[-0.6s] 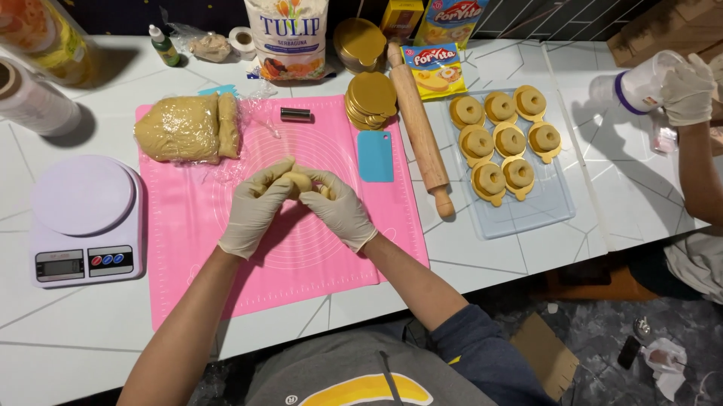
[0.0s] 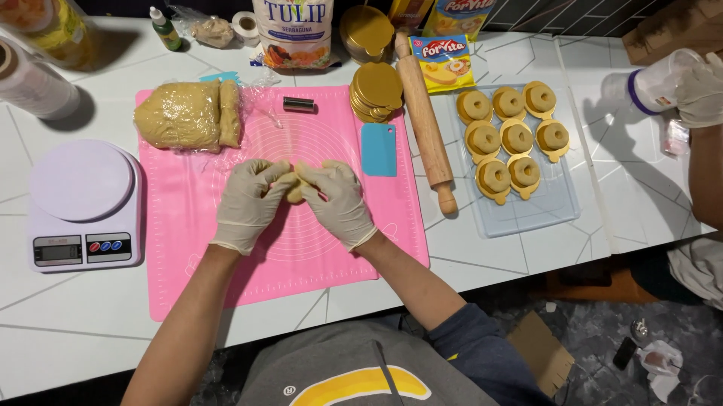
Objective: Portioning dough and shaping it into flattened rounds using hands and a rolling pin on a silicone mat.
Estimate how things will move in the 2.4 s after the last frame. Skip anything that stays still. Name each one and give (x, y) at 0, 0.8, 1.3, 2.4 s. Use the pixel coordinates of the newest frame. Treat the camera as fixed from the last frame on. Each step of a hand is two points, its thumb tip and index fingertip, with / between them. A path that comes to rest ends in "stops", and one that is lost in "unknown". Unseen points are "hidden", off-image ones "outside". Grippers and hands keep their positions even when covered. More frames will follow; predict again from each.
left hand: (292, 175)/(287, 171) (254, 197)/(255, 164) (301, 207)/(287, 170) (309, 210)/(301, 170)
right hand: (303, 188)/(301, 170) (273, 215)/(270, 171) (305, 185)/(306, 146) (313, 200)/(306, 162)

